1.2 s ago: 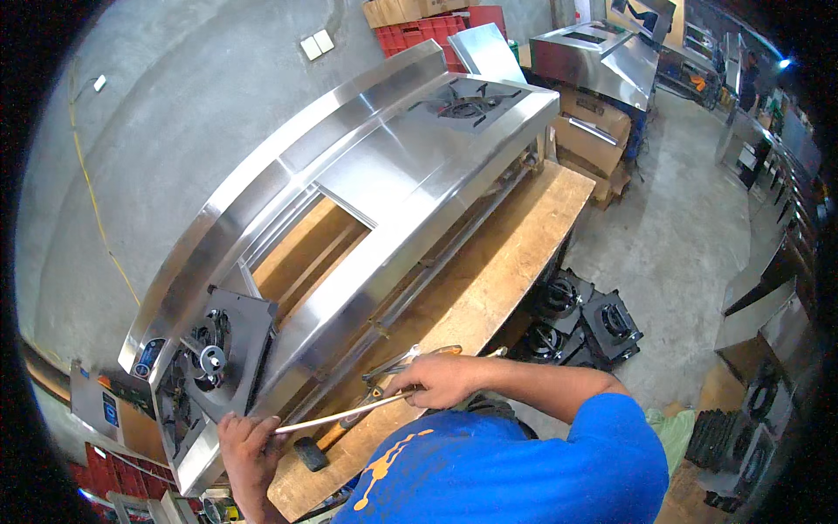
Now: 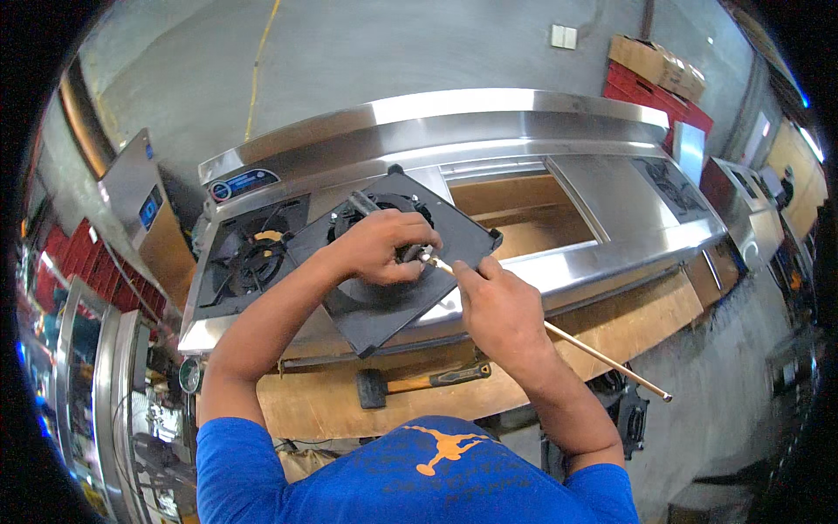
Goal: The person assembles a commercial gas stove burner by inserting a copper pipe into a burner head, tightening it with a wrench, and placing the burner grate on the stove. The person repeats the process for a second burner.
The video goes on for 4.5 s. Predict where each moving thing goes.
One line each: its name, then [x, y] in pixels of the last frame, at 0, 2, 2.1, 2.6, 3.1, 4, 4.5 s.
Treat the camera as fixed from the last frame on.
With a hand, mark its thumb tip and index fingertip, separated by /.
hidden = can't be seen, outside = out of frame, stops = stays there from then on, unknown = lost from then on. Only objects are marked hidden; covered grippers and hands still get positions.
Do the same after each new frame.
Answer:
long copper pipe: [555, 330] [558, 338] [557, 337] [567, 326] [567, 330] [583, 360] [588, 352]
left hand: [417, 267]/[434, 246] [448, 264]/[457, 239] stops
right hand: [469, 288]/[462, 269] [459, 266]/[469, 259] [458, 264]/[467, 256] [462, 259]/[470, 258] [459, 260]/[462, 257] [461, 258]/[475, 255] [457, 251]/[472, 256]

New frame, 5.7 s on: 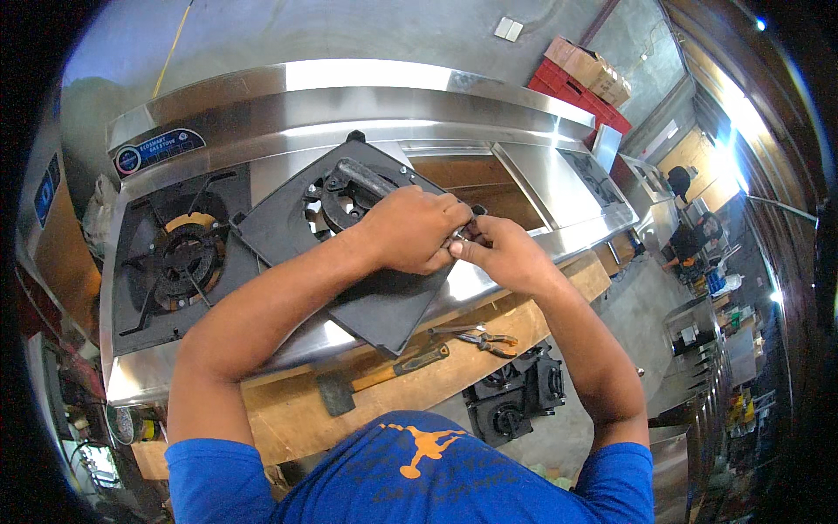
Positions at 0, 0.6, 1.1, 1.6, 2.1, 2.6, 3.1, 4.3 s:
long copper pipe: [640, 372] [570, 310] [558, 311] stops
silver combination wrench: [456, 330] [456, 330] [441, 330] [481, 333] [524, 335] [548, 323] [666, 315] [442, 302]
silver combination wrench: hidden hidden hidden hidden hidden [456, 332] [437, 183] [441, 232]
left hand: [445, 248]/[455, 224] [439, 243]/[456, 214] [447, 386]/[460, 353] [420, 345]/[405, 346] [425, 349]/[416, 348] [457, 342]/[453, 330] [450, 190]/[435, 160] [457, 251]/[451, 224]
right hand: [457, 236]/[470, 250] [473, 286]/[482, 268] [456, 334]/[455, 330] [453, 330]/[455, 330] [516, 331]/[517, 328] [546, 319]/[544, 319] [668, 310]/[663, 307] [439, 326]/[427, 307]

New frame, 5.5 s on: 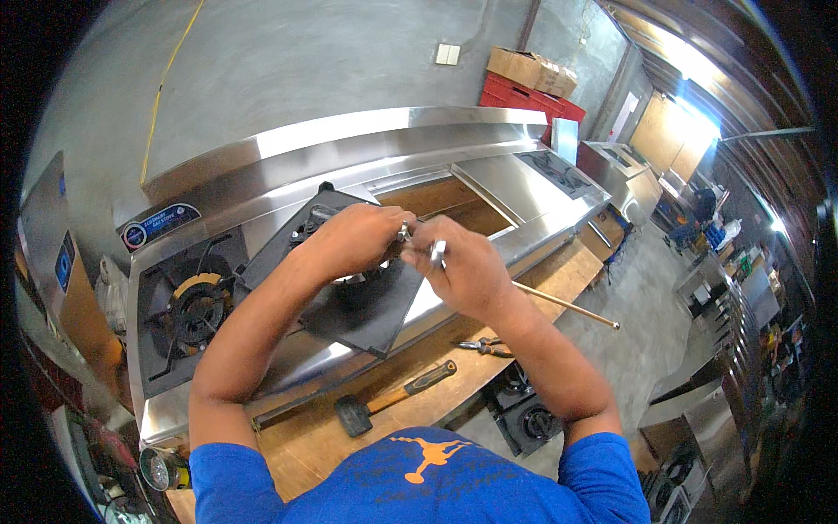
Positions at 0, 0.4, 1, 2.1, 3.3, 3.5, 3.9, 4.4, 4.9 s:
silver combination wrench: [436, 252] [403, 296] [438, 192] [428, 218] [434, 218] [421, 227] [429, 220] [437, 214] [443, 208]
silver combination wrench: [403, 232] [398, 247] [399, 232] [416, 219] [416, 205] [414, 206] [412, 196] [416, 200] [421, 204]
left hand: [402, 244]/[407, 230] [398, 254]/[400, 243] [393, 250]/[403, 234] [418, 238]/[409, 228] [423, 228]/[414, 226] [424, 231]/[412, 226] [417, 234]/[411, 228] [415, 233]/[415, 226] [426, 226]/[419, 226]
right hand: [405, 261]/[418, 243] [400, 312]/[386, 300] [419, 192]/[429, 160] [429, 189]/[436, 180] [441, 187]/[455, 178] [435, 194]/[445, 188] [427, 218]/[434, 216] [417, 229]/[422, 219] [439, 183]/[448, 173]

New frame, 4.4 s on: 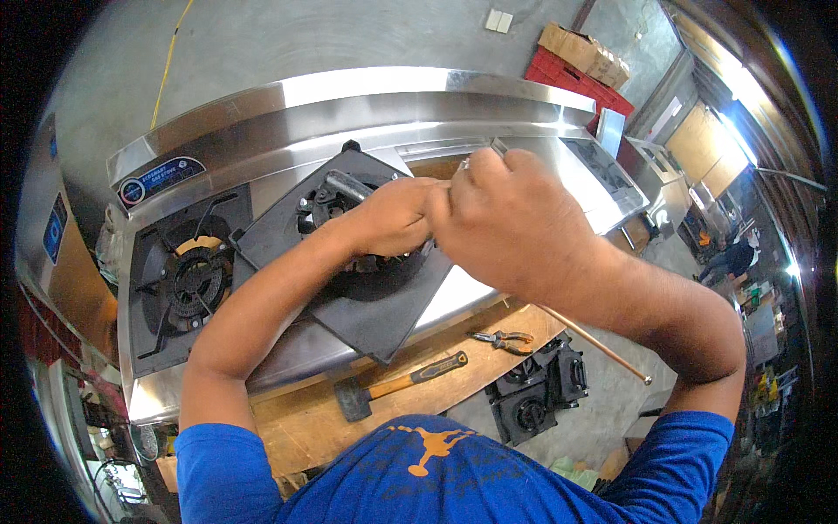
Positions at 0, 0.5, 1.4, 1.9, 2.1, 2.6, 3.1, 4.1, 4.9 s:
silver combination wrench: [482, 202] [487, 194] [474, 221] [481, 205] [482, 201] [487, 201] [487, 205] [467, 232] [471, 231]
silver combination wrench: [462, 183] [466, 189] [465, 191] [465, 188] [466, 187] [479, 177] hidden hidden hidden
left hand: [455, 223]/[454, 213] [471, 219]/[459, 214] [464, 221]/[468, 204] [459, 220]/[472, 194] [475, 211]/[477, 166] [488, 168]/[492, 168] [484, 155]/[488, 188] [488, 168]/[477, 205] [485, 160]/[471, 202]
right hand: [463, 227]/[472, 217] [488, 164]/[499, 154] [490, 177]/[506, 169] [492, 151]/[504, 149] [488, 154]/[497, 144] [484, 162]/[500, 146] [489, 159]/[489, 142] [486, 204]/[492, 193] [463, 200]/[474, 199]

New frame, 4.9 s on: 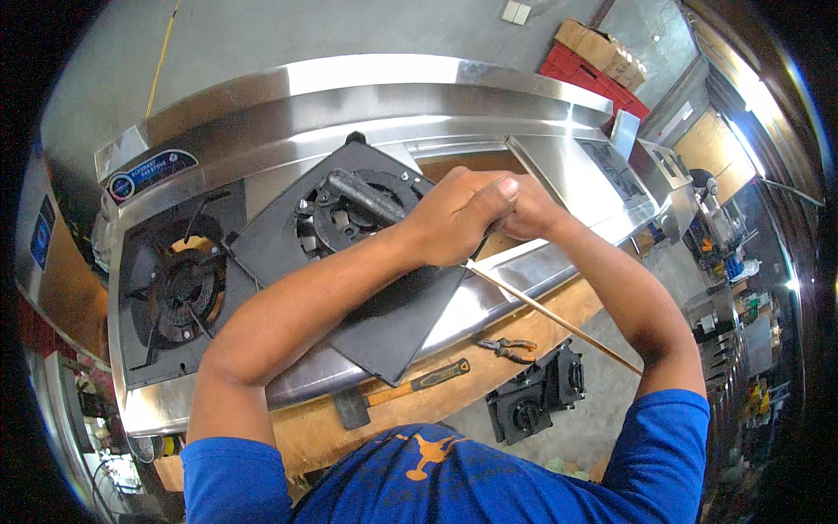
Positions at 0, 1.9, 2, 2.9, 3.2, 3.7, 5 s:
silver combination wrench: [484, 240] [516, 228] [516, 231] [500, 158] [478, 233] [475, 234] [516, 203]
silver combination wrench: hidden [488, 223] [486, 224] [435, 217] [422, 216] [441, 231] [469, 231]
left hand: [517, 178]/[493, 220] [505, 168]/[489, 215] [503, 167]/[491, 213] [451, 180]/[453, 165] [443, 165]/[446, 154] [475, 206]/[473, 177] [502, 153]/[487, 210]
right hand: [478, 207]/[489, 204] [535, 190]/[564, 199] [528, 195]/[558, 198] [444, 247]/[446, 221] [464, 189]/[465, 166] [464, 193]/[463, 167] [503, 122]/[514, 118]

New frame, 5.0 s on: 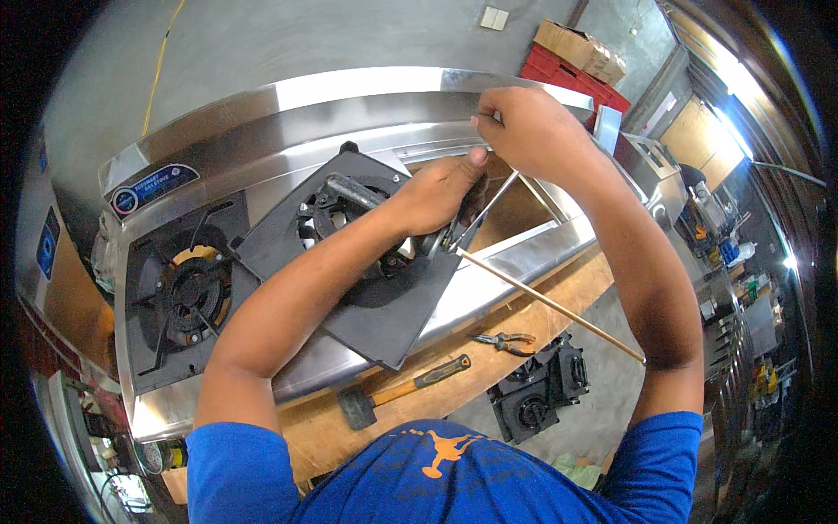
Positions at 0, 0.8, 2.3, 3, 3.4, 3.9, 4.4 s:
silver combination wrench: [498, 194] [500, 200] [500, 223] [450, 263] [456, 197] [471, 194] [463, 243]
silver combination wrench: [457, 223] [468, 198] hidden [409, 237] [419, 209] [432, 225] [445, 243]
left hand: [480, 149]/[472, 203] [500, 183]/[490, 191] [429, 235]/[440, 220] [417, 239]/[443, 208] [440, 238]/[446, 189] [463, 221]/[450, 196] [473, 212]/[472, 178]
right hand: [480, 121]/[491, 117] [483, 124]/[493, 122] [459, 221]/[463, 202] [406, 246]/[434, 194] [406, 227]/[449, 156] [423, 220]/[459, 165] [461, 170]/[456, 173]

